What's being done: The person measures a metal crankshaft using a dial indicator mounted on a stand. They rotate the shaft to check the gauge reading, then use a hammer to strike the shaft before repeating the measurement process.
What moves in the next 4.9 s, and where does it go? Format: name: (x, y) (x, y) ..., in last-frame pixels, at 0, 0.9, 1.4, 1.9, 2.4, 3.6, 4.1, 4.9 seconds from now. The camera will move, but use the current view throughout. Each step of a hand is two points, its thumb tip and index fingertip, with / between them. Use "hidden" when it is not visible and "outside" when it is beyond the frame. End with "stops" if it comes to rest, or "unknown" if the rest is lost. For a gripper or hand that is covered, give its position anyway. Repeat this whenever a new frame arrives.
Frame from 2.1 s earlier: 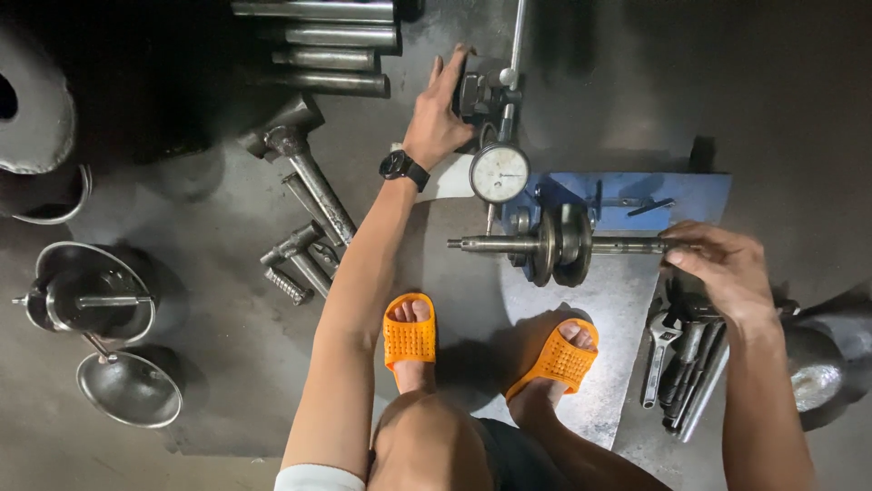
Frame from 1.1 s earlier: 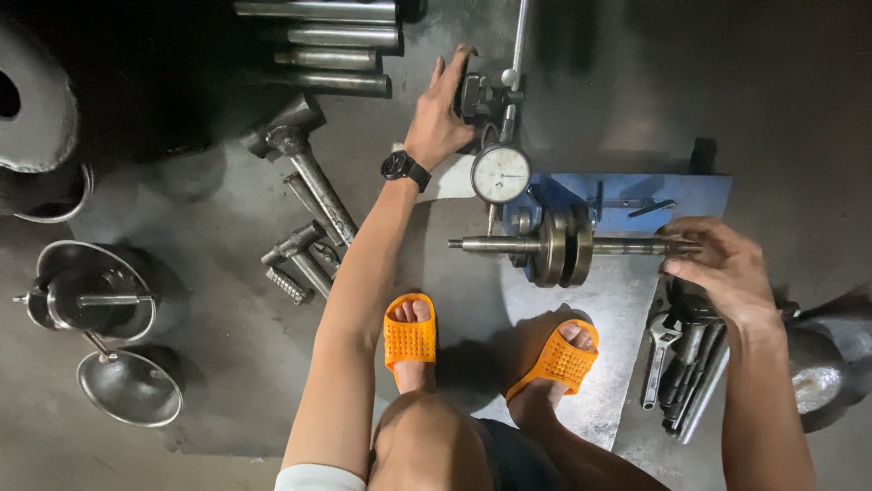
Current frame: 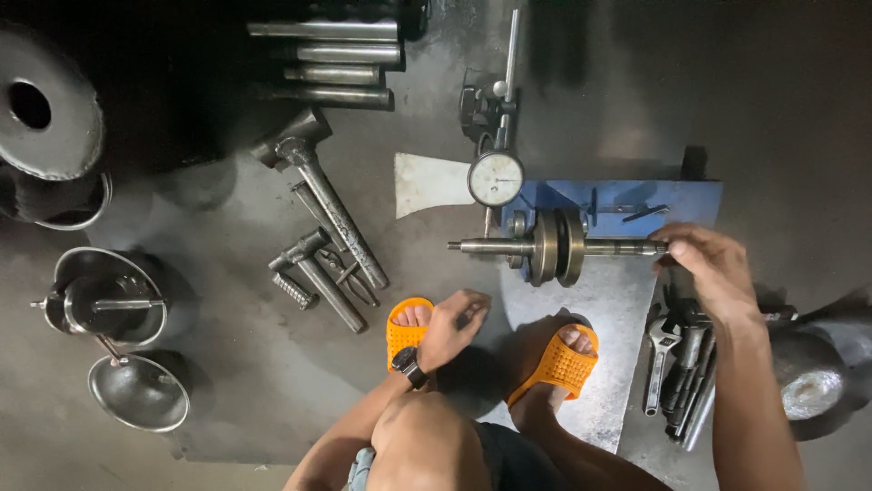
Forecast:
metal crankshaft: (557, 247) (557, 246) (557, 246) (556, 246) (557, 246) (553, 246) (592, 361) (824, 381)
left hand: (484, 311)/(490, 303) (483, 308)/(488, 299) (482, 308)/(487, 299) (483, 308)/(489, 299) (483, 307)/(489, 299) (497, 261)/(496, 255) (510, 307)/(560, 317) outside
right hand: (666, 247)/(656, 237) (661, 260)/(657, 235) (658, 260)/(657, 241) (659, 256)/(657, 241) (663, 248)/(658, 243) (652, 263)/(655, 236) (689, 436)/(672, 397) (866, 411)/(829, 390)

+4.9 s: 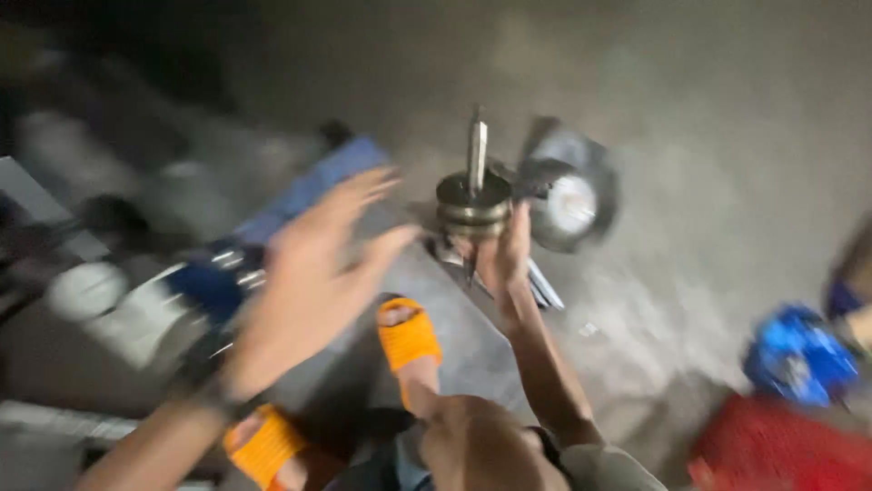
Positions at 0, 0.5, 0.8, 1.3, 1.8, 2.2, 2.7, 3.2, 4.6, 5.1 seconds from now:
metal crankshaft: (474, 205) (743, 166) (597, 182) (425, 215) (191, 321) (216, 302) (222, 289) (256, 279) (273, 275) (263, 279)
left hand: (402, 236)/(388, 183) (157, 320)/(180, 292) (127, 321)/(164, 292) (323, 293)/(308, 252) (151, 377)/(159, 376) (185, 348)/(186, 349) (196, 327)/(190, 325) (243, 356)/(233, 339) (263, 361)/(265, 346) (264, 362)/(265, 346)
right hand: (509, 200)/(480, 208) (740, 176)/(768, 169) (583, 185)/(617, 165) (482, 277)/(478, 124) (247, 290)/(229, 279) (266, 274)/(246, 261) (258, 263)/(241, 259) (304, 213)/(310, 225) (326, 213)/(324, 213) (322, 230)/(311, 213)

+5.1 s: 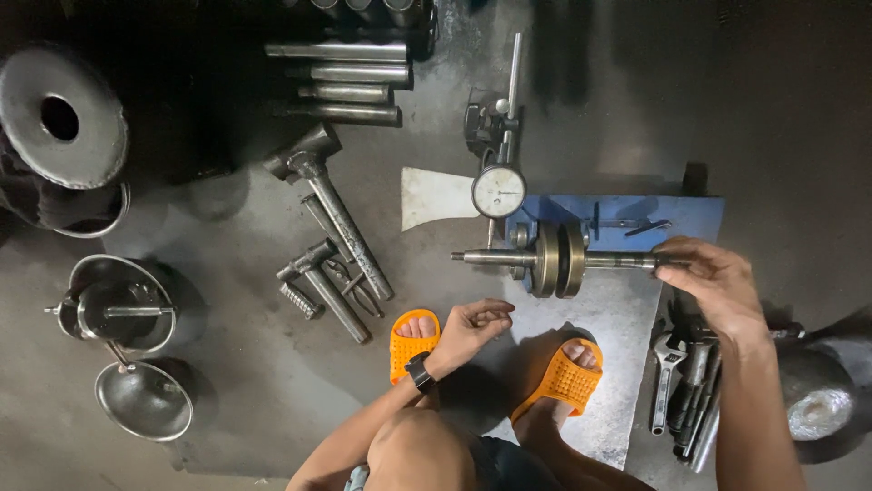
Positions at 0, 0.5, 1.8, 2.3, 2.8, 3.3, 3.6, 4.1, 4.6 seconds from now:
metal crankshaft: (559, 259) (560, 258) (560, 260) (559, 259) (560, 260) (560, 260) (560, 259) (557, 259) (570, 328)
left hand: (510, 324)/(514, 310) (509, 322)/(514, 309) (508, 321)/(513, 308) (508, 320)/(513, 307) (507, 320)/(513, 306) (507, 319)/(513, 306) (507, 319)/(512, 306) (499, 285)/(498, 266) (505, 309)/(506, 314)
right hand: (659, 276)/(660, 252) (663, 268)/(660, 254) (655, 279)/(660, 250) (665, 266)/(661, 254) (664, 268)/(658, 251) (659, 272)/(660, 252) (656, 277)/(662, 251) (646, 292)/(658, 231) (642, 366)/(666, 361)

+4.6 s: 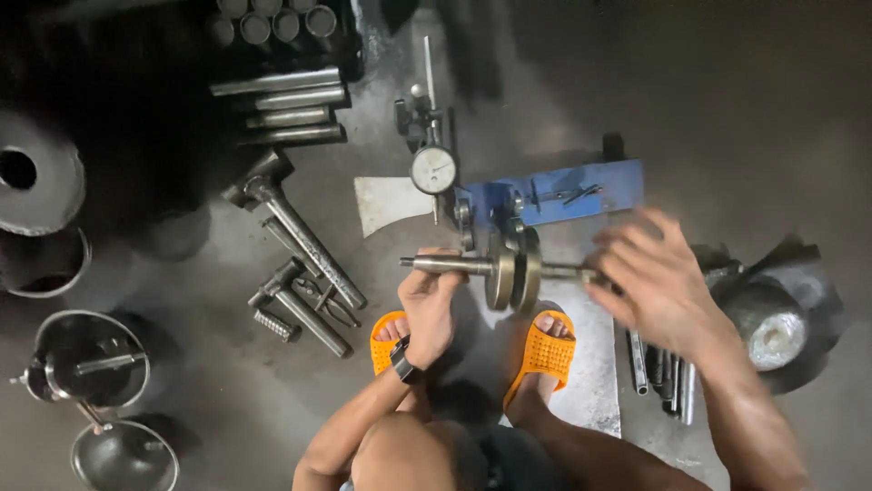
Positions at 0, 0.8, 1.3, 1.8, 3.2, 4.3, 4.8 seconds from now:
metal crankshaft: (514, 269) (667, 318) (841, 358) outside (508, 242) stops
left hand: (455, 265)/(458, 271) (710, 271)/(704, 256) (511, 245)/(526, 212) (424, 177)/(440, 170) (457, 262)/(457, 263) (472, 304)/(477, 295) (475, 308)/(481, 301)
right hand: (579, 287)/(598, 278) (669, 341)/(643, 261) (847, 360)/outside outside (560, 242)/(553, 224) (602, 211)/(594, 219) (598, 220)/(596, 216)

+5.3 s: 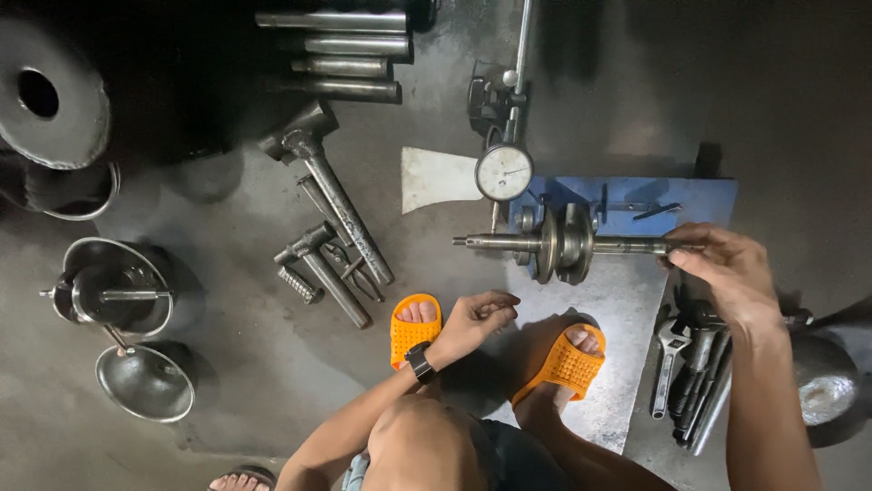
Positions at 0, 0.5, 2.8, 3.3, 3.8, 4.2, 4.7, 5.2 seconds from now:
metal crankshaft: (564, 244) (563, 244) (598, 328) (383, 409) (223, 384) (250, 332) (226, 354) (233, 357)
short ribbed metal punch: (298, 284) (298, 284) hidden hidden hidden hidden (309, 287) (291, 392)
left hand: (512, 312)/(519, 303) (511, 311)/(519, 303) (540, 272)/(562, 220) (364, 462)/(329, 402) (254, 440)/(254, 400) (236, 398)/(198, 397) (246, 374)/(185, 372) (278, 402)/(277, 412)
right hand: (671, 262)/(671, 241) (671, 256)/(670, 240) outside/(683, 414) outside/(424, 478) (236, 423)/(212, 388) (257, 360)/(235, 333) (309, 323)/(298, 321) (269, 233)/(289, 219)

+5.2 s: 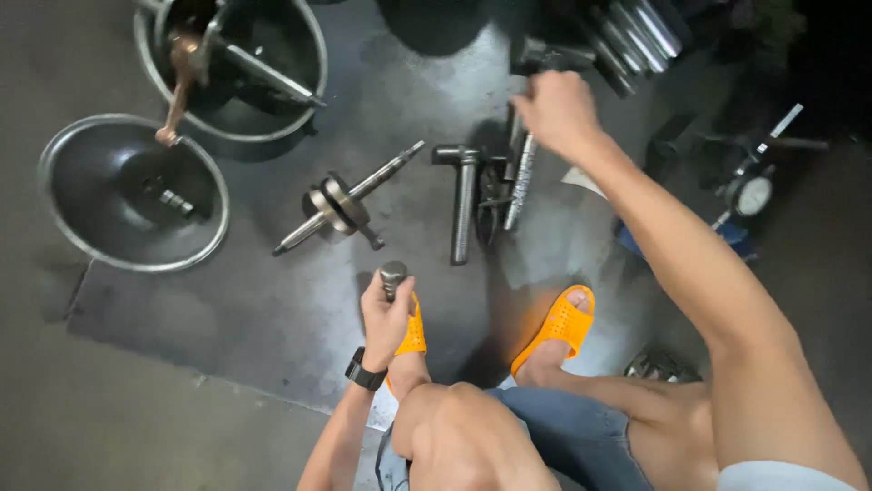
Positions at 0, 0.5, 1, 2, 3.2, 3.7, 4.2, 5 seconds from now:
metal crankshaft: (338, 205) (338, 205) (338, 205) (338, 205) (471, 250) outside outside (837, 292)
short ribbed metal punch: (394, 278) (307, 230) (344, 196) (422, 205) (439, 198) stops
dark steel rod: (515, 143) (497, 146) (397, 250) (507, 127) (492, 112) stops
left hand: (407, 280)/(402, 290) (316, 244)/(295, 230) (344, 218)/(320, 200) (423, 237)/(404, 216) (402, 208)/(421, 199) (764, 313)/(756, 293) outside (764, 271)/(762, 268)
right hand: (507, 108)/(527, 109) (503, 109)/(515, 107) (413, 158)/(418, 194) (500, 137)/(523, 144) unknown

